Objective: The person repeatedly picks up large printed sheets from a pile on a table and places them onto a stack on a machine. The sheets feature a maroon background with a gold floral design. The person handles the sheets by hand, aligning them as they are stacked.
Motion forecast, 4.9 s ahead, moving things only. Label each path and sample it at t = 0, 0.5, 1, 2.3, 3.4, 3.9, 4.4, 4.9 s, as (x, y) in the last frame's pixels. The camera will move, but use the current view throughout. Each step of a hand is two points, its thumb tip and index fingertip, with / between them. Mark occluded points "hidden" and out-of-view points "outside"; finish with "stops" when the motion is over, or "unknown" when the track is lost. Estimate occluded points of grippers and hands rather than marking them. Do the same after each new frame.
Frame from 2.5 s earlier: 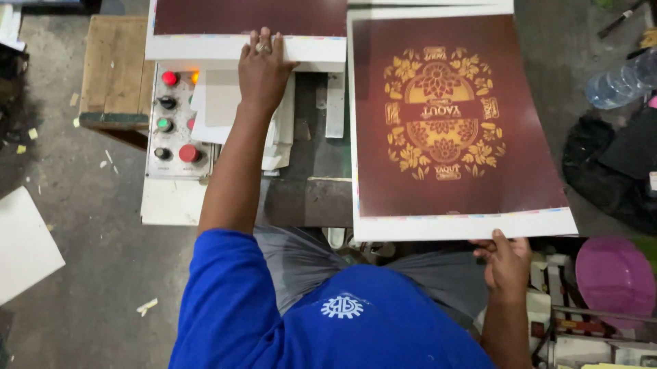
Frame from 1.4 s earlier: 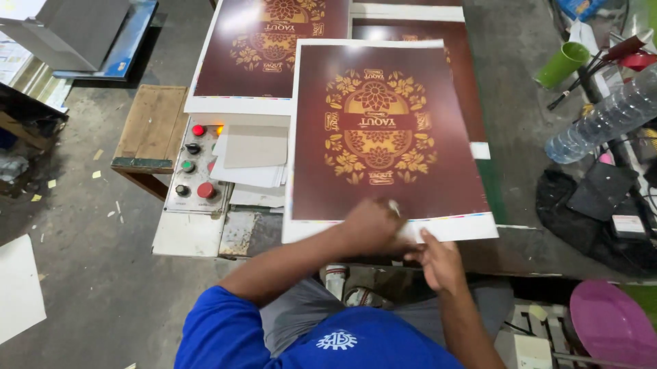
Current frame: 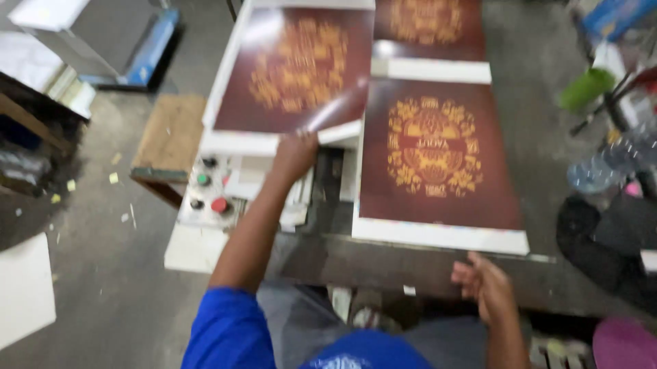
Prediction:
maroon sheet with gold floral print: (300, 66) (362, 215) (416, 252) (437, 177) (437, 177) hidden hidden hidden
maroon sheet with gold floral print: hidden (289, 84) (289, 84) (327, 141) (440, 244) (433, 204) (555, 176) (555, 176)
maroon sheet with gold floral print: hidden hidden hidden hidden (286, 110) (286, 93) (331, 128) (389, 180)
left hand: (314, 145)/(312, 145) (401, 285)/(397, 266) (310, 179)/(297, 158) (323, 203)/(322, 189) (315, 157)/(299, 130) (293, 146)/(294, 141) (338, 198)/(337, 187) (342, 191)/(344, 178)
right hand: (481, 264)/(471, 258) (432, 288)/(425, 281) (504, 361)/(508, 352) (454, 277)/(453, 264) (504, 340)/(508, 329) (474, 284)/(478, 276) (433, 275)/(428, 262) (451, 294)/(450, 283)

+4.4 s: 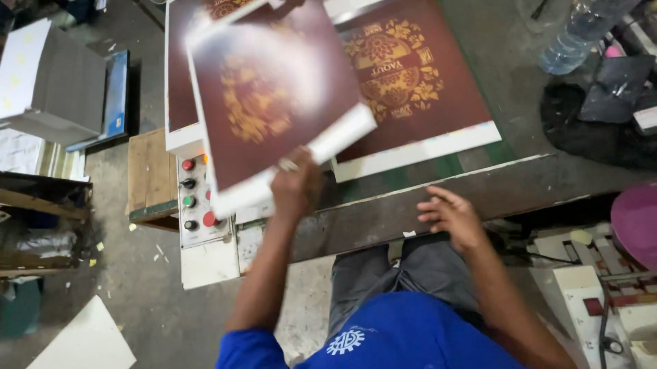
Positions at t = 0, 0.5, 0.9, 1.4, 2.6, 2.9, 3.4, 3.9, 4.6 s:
maroon sheet with gold floral print: (277, 94) (358, 124) (420, 131) (417, 137) (432, 42) (432, 42) hidden hidden hidden
maroon sheet with gold floral print: hidden (236, 45) (236, 45) (244, 61) (377, 128) (420, 144) (425, 148) (409, 99) (431, 48)
maroon sheet with gold floral print: hidden hidden hidden hidden (237, 49) (237, 49) (240, 69) (276, 103) (374, 135)
left hand: (312, 160)/(307, 149) (318, 151)/(316, 139) (286, 134)/(254, 112) (259, 117)/(259, 117) (309, 139)/(297, 125) (288, 134)/(254, 110) (253, 118)/(256, 121) (311, 178)/(307, 170) (316, 142)/(311, 128)
right hand: (436, 199)/(430, 188) (458, 211)/(456, 200) (520, 232)/(521, 221) (503, 237)/(504, 225) (475, 215)/(477, 205) (516, 236)/(518, 229) (511, 241)/(511, 233) (476, 178)/(473, 174) (476, 219)/(476, 209)

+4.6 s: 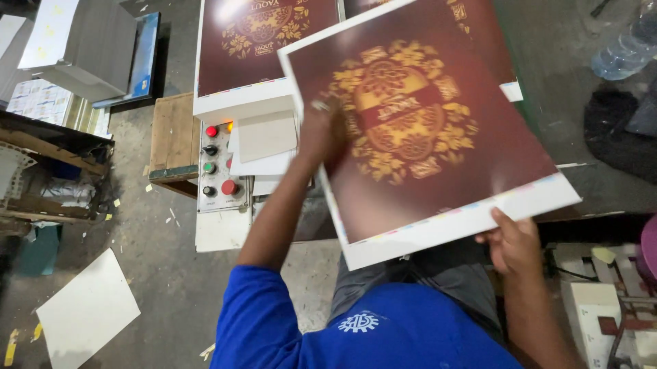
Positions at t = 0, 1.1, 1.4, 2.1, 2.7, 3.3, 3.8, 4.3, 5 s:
maroon sheet with gold floral print: (400, 113) (447, 105) (443, 76) (443, 76) hidden hidden hidden hidden hidden
maroon sheet with gold floral print: (265, 23) (300, 60) (314, 76) (409, 118) (456, 134) (439, 101) (449, 50) (449, 50) hidden
maroon sheet with gold floral print: hidden hidden hidden (262, 30) (266, 32) (296, 67) (349, 108) (424, 117) (451, 139)
maroon sheet with gold floral print: hidden hidden hidden hidden hidden hidden (246, 23) (246, 23) (263, 23)
left hand: (337, 117)/(334, 102) (320, 133)/(319, 126) (353, 168)/(349, 155) (318, 97)/(307, 82) (290, 86)/(279, 85) (327, 145)/(322, 137) (418, 219)/(403, 202) (319, 95)/(304, 76) (287, 83)/(283, 92)
right hand: (493, 211)/(494, 201) (505, 197)/(506, 190) (489, 198)/(488, 186) (506, 218)/(508, 208) (534, 239)/(536, 231) (512, 190)/(511, 186) (438, 218)/(432, 204) (516, 225)/(521, 217) (536, 243)/(537, 235)

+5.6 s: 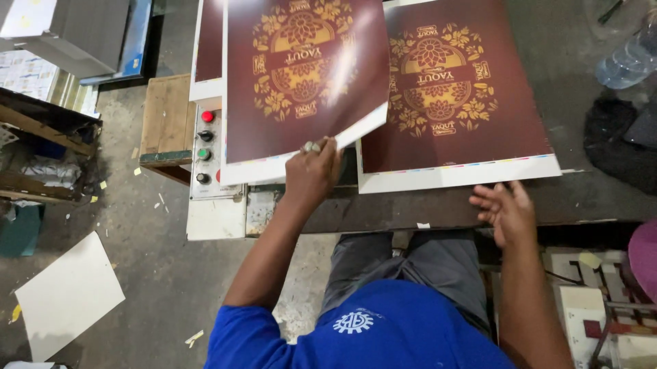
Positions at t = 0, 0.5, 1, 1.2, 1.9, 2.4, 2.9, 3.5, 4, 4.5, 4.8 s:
maroon sheet with gold floral print: (303, 62) (362, 105) (442, 119) (459, 130) (447, 103) (438, 57) outside outside outside hidden hidden
maroon sheet with gold floral print: hidden (259, 15) (259, 15) (259, 15) (294, 51) (310, 72) (309, 20) outside outside (423, 19) outside
maroon sheet with gold floral print: hidden hidden hidden hidden hidden (218, 16) (218, 16) (218, 16) (218, 16) (218, 16) outside
left hand: (339, 150)/(332, 144) (425, 210)/(417, 188) (322, 91)/(292, 63) (316, 92)/(294, 70) (318, 139)/(314, 137) (335, 190)/(331, 176) (339, 191)/(336, 175) (345, 160)/(345, 143) (407, 127)/(393, 102) (322, 86)/(296, 63) (320, 86)/(300, 67)
right hand: (497, 186)/(498, 176) (442, 211)/(437, 202) (530, 238)/(532, 228) (542, 247)/(545, 237) (515, 201)/(518, 192) (499, 137)/(498, 132) (489, 82)/(486, 78) (453, 63)/(454, 56) (460, 144)/(461, 137) (512, 159)/(512, 152) (498, 106)/(497, 101)

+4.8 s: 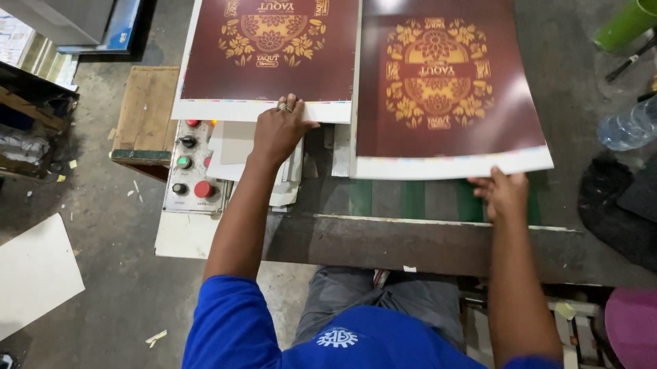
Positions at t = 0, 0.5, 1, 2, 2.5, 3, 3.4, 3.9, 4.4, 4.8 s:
maroon sheet with gold floral print: (438, 74) (460, 93) (460, 93) hidden hidden hidden hidden hidden hidden hidden
maroon sheet with gold floral print: (272, 23) (264, 33) (381, 145) (439, 89) (436, 51) (436, 51) hidden hidden hidden hidden
maroon sheet with gold floral print: hidden hidden (248, 53) (272, 50) (276, 89) (387, 197) (456, 200) (442, 137) (459, 161) (459, 161)
maroon sheet with gold floral print: hidden hidden hidden hidden hidden (257, 65) (257, 65) (273, 55) (291, 101) (350, 216)
left hand: (316, 122)/(297, 98) (297, 110)/(296, 104) (385, 198)/(370, 187) (308, 138)/(300, 119) (317, 154)/(317, 138) (365, 180)/(354, 159) (315, 141)/(298, 116) (299, 134)/(299, 126) (328, 174)/(328, 160) (394, 241)/(389, 216)
right hand: (494, 166)/(494, 160) (449, 186)/(449, 173) (452, 234)/(453, 222) (493, 172)/(493, 167) (444, 192)/(443, 179) (474, 241)/(477, 229) (523, 272)/(527, 264) (498, 192)/(499, 187) (463, 222)/(465, 205) (442, 247)/(440, 234)

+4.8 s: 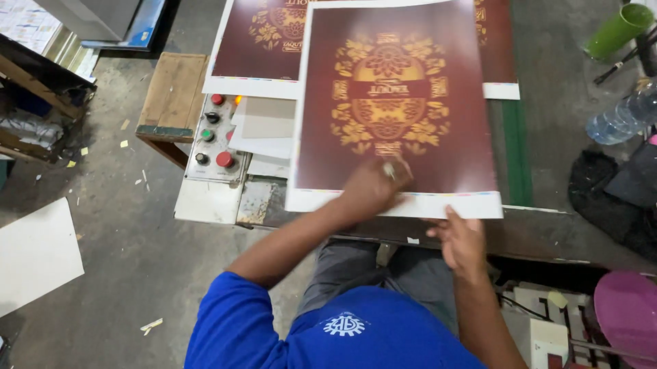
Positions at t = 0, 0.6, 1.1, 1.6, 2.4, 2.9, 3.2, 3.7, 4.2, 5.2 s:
maroon sheet with gold floral print: (390, 97) (441, 130) (422, 84) (422, 84) (422, 84) hidden hidden hidden hidden hidden
maroon sheet with gold floral print: (272, 23) (272, 23) (291, 30) (335, 138) (458, 164) (449, 116) (453, 95) (453, 95) (453, 95) hidden
maroon sheet with gold floral print: hidden hidden hidden (265, 17) (300, 43) (302, 30) (323, 50) (432, 121) (492, 152) (454, 91)
maroon sheet with gold floral print: hidden hidden hidden hidden hidden hidden (372, 126) (295, 69) (304, 32) (291, 48)
left hand: (406, 193)/(402, 169) (330, 112)/(320, 92) (319, 110)/(317, 113) (412, 233)/(403, 210) (319, 103)/(312, 87) (306, 111)/(305, 105) (333, 128)/(336, 118) (375, 168)/(372, 150) (318, 89)/(309, 69) (305, 154)/(306, 135)
right hand: (448, 208)/(446, 199) (511, 245)/(515, 237) (503, 202)/(503, 194) (443, 213)/(436, 203) (525, 275)/(527, 272) (511, 218)/(500, 214) (481, 238)/(477, 226) (480, 228)/(482, 218) (535, 269)/(538, 260) (490, 180)/(488, 175)

